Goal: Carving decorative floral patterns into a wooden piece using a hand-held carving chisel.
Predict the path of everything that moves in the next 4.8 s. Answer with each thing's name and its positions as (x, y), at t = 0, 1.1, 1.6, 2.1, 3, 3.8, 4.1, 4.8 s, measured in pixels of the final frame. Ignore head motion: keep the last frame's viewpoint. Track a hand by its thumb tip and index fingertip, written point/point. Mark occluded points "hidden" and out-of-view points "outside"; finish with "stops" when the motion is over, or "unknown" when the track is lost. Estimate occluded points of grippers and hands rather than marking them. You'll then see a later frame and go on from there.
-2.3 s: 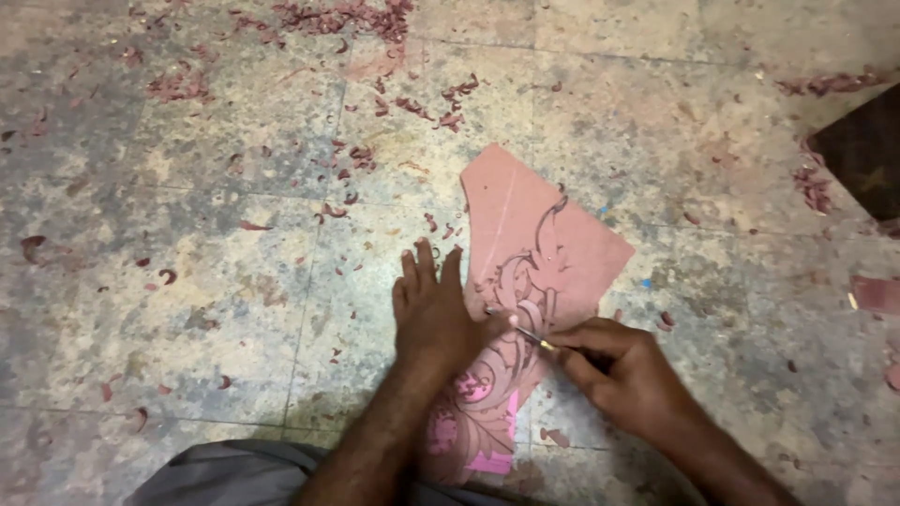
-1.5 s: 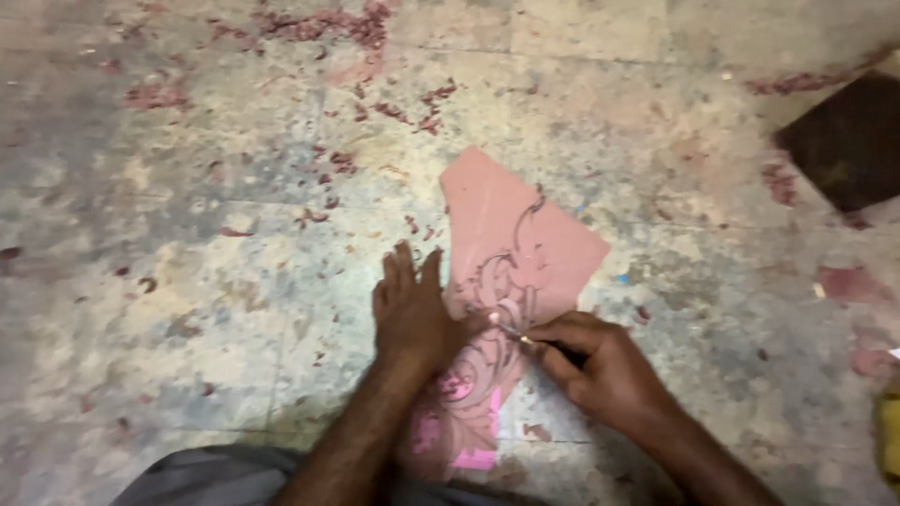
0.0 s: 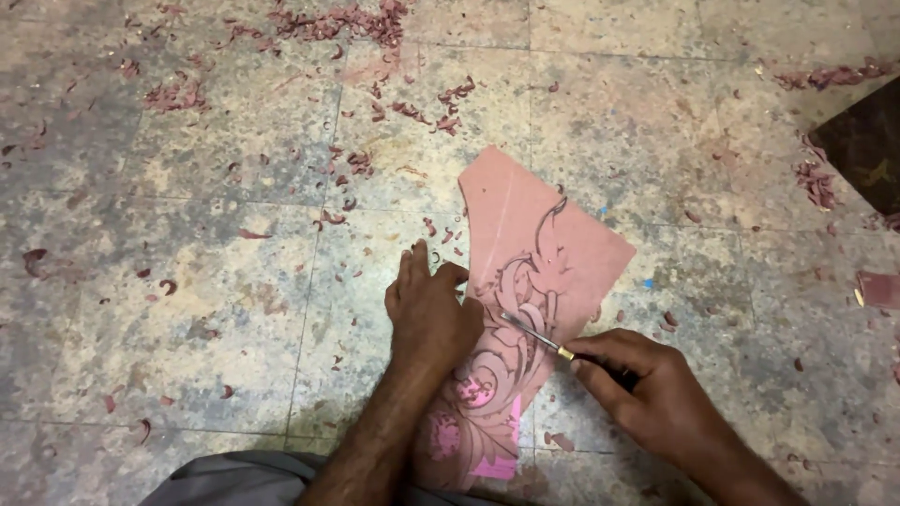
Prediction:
carving chisel with black handle and brass ferrule: (567, 354) (561, 347) (561, 353) (552, 340) (560, 343) (566, 347) (561, 345) (560, 343)
left hand: (479, 310)/(459, 274) (525, 328)/(455, 262) (524, 330)/(456, 262) (514, 324)/(461, 265) (518, 326)/(458, 262) (484, 303)/(460, 266) (518, 334)/(451, 264) (516, 331)/(458, 264)
right hand: (580, 373)/(569, 351) (574, 362)/(562, 346) (574, 370)/(564, 351) (561, 352)/(547, 337) (573, 355)/(559, 341) (578, 360)/(567, 346) (576, 357)/(561, 346) (572, 356)/(559, 343)

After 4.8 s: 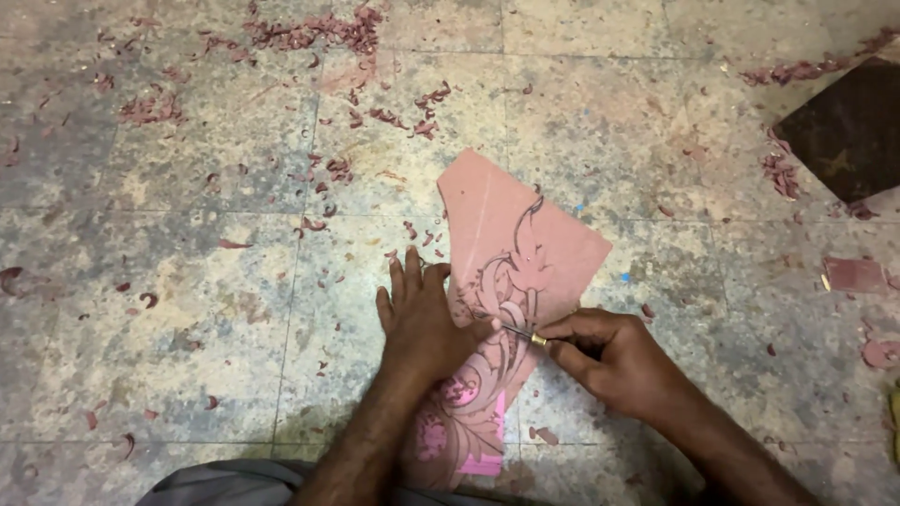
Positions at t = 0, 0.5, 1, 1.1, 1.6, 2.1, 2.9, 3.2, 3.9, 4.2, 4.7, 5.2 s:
carving chisel with black handle and brass ferrule: (541, 340) (549, 342) (539, 344) (532, 343) (554, 313) (546, 340) (544, 334) (544, 338) (569, 303) (564, 303) (472, 260) (446, 266)
left hand: (498, 330)/(439, 267) (499, 333)/(441, 267) (490, 332)/(438, 268) (489, 332)/(439, 268) (479, 319)/(442, 273) (480, 314)/(440, 274) (494, 324)/(445, 270) (492, 326)/(446, 272) (467, 316)/(452, 312) (466, 308)/(441, 272) (478, 282)/(475, 269) (468, 283)/(452, 267)
right hand: (554, 353)/(541, 340) (558, 350)/(549, 344) (550, 353)/(538, 342) (543, 353)/(531, 344) (565, 324)/(553, 308) (560, 355)/(545, 335) (557, 350)/(541, 333) (557, 351)/(542, 333) (583, 317)/(576, 301) (579, 316)/(569, 302) (443, 217)/(442, 198) (333, 215)/(368, 214)

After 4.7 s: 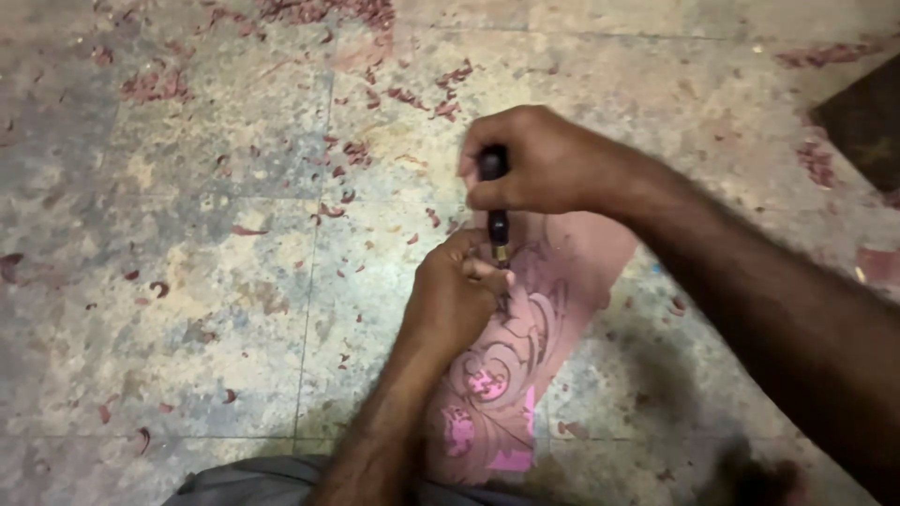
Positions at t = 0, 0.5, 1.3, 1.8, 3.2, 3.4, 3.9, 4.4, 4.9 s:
carving chisel with black handle and brass ferrule: (501, 250) (469, 254) (472, 256) (479, 254) (491, 260) (445, 227) (433, 241) (458, 254) (464, 247)
left hand: (504, 274)/(502, 260) (491, 273)/(473, 256) (496, 279)/(479, 257) (498, 278)/(483, 253) (513, 283)/(503, 255) (475, 254)/(458, 231) (461, 258)/(438, 237) (482, 272)/(462, 252) (486, 274)/(476, 244)
right hand: (473, 203)/(471, 182) (350, 196)/(387, 196) (365, 221)/(419, 239) (365, 163)/(404, 198) (435, 165)/(443, 190) (550, 264)/(524, 236) (539, 369)/(511, 315) (484, 209)/(470, 200) (443, 228)/(445, 222)

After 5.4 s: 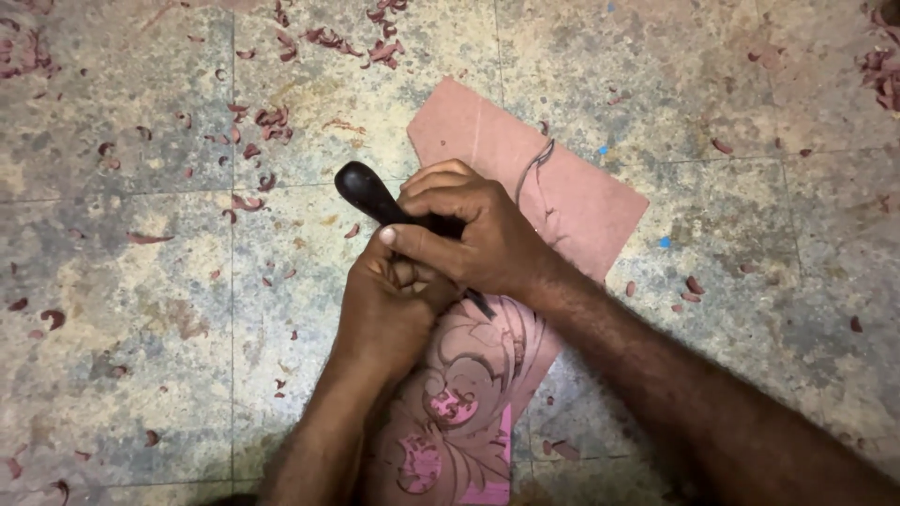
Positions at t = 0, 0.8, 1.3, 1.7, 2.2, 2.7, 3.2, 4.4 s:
carving chisel with black handle and brass ferrule: (426, 246) (434, 239) (434, 240) (444, 244) (501, 247) (797, 331) (760, 347) (624, 329)
left hand: (456, 275)/(444, 243) (464, 283)/(457, 249) (467, 277)/(458, 249) (475, 281)/(465, 251) (480, 298)/(479, 259) (482, 373)/(480, 331) (499, 367)/(503, 361) (401, 341)/(424, 287)
right hand: (394, 242)/(399, 223) (408, 239)/(425, 223) (413, 236)/(430, 220) (424, 237)/(446, 227) (509, 249)/(512, 215) outside/(884, 366) (863, 408)/(831, 376) (699, 353)/(678, 330)

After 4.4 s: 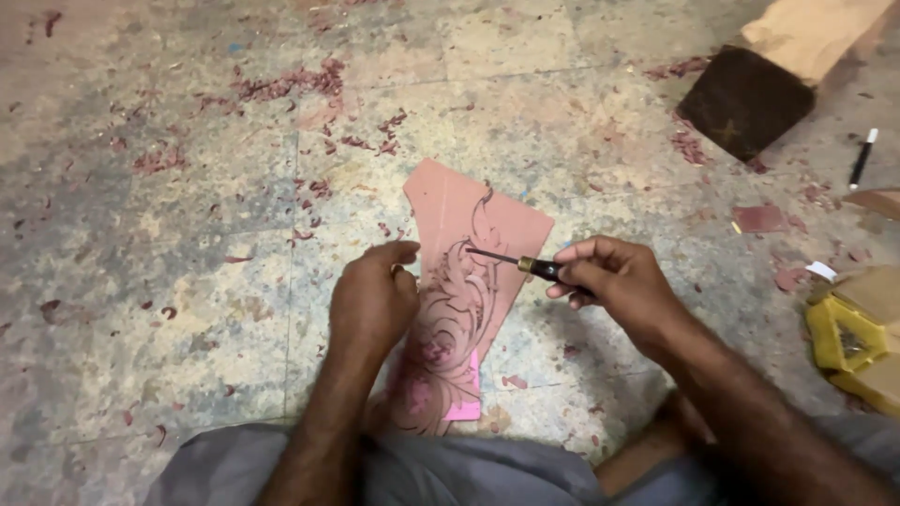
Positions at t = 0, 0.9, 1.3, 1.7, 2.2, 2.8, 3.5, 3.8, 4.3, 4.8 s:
carving chisel with black handle and brass ferrule: (529, 264) (396, 265) (403, 268) (402, 267) (430, 263) (603, 311) (581, 293) (577, 296) (578, 295) (566, 300)
left hand: (400, 271)/(412, 244) (416, 272)/(394, 261) (419, 274)/(396, 254) (420, 275)/(395, 254) (439, 275)/(429, 254) (458, 324)/(459, 325) (455, 294)/(449, 282) (458, 297)/(446, 281) (458, 338)/(461, 313) (467, 323)/(463, 317)
right hand: (569, 270)/(559, 262) (308, 247)/(329, 239) (313, 256)/(341, 249) (326, 252)/(339, 249) (402, 227)/(417, 221) (644, 315)/(643, 344) (614, 297)/(610, 315) (609, 297)/(604, 314) (612, 298)/(607, 318) (588, 319)/(582, 315)

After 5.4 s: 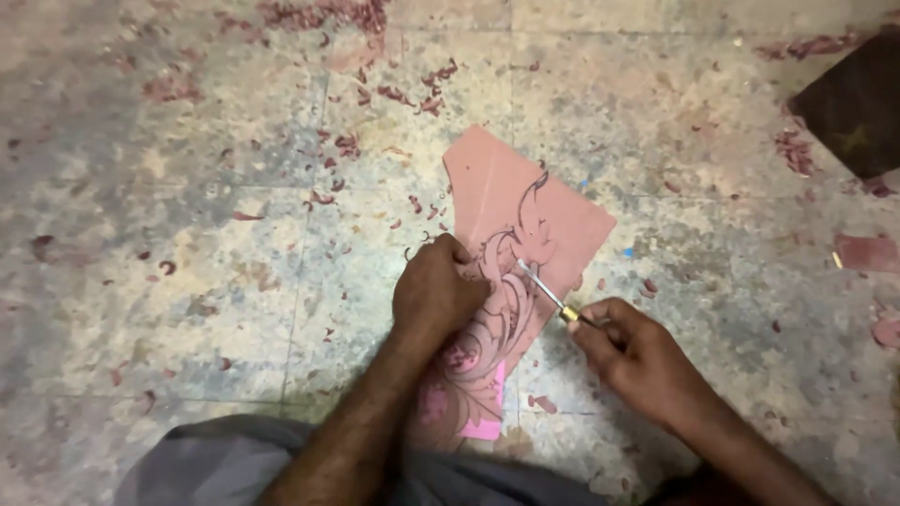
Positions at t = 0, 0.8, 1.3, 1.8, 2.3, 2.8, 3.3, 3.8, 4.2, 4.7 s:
carving chisel with black handle and brass ferrule: (570, 315) (550, 335) (550, 335) (555, 333) (543, 326) (579, 301) (591, 285) (610, 276) (649, 288) (694, 327)
left hand: (486, 287)/(461, 260) (510, 308)/(452, 243) (509, 307)/(450, 244) (510, 309)/(451, 250) (498, 304)/(451, 248) (480, 282)/(456, 228) (502, 341)/(494, 310) (501, 341)/(496, 294) (511, 328)/(508, 304) (511, 335)/(489, 299)
right hand: (573, 331)/(580, 335) (557, 351)/(549, 329) (554, 350)/(546, 330) (561, 350)/(548, 337) (551, 345)/(541, 316) (587, 317)/(580, 305) (601, 301)/(594, 287) (620, 293)/(617, 278) (660, 305)/(653, 291) (708, 349)/(694, 329)

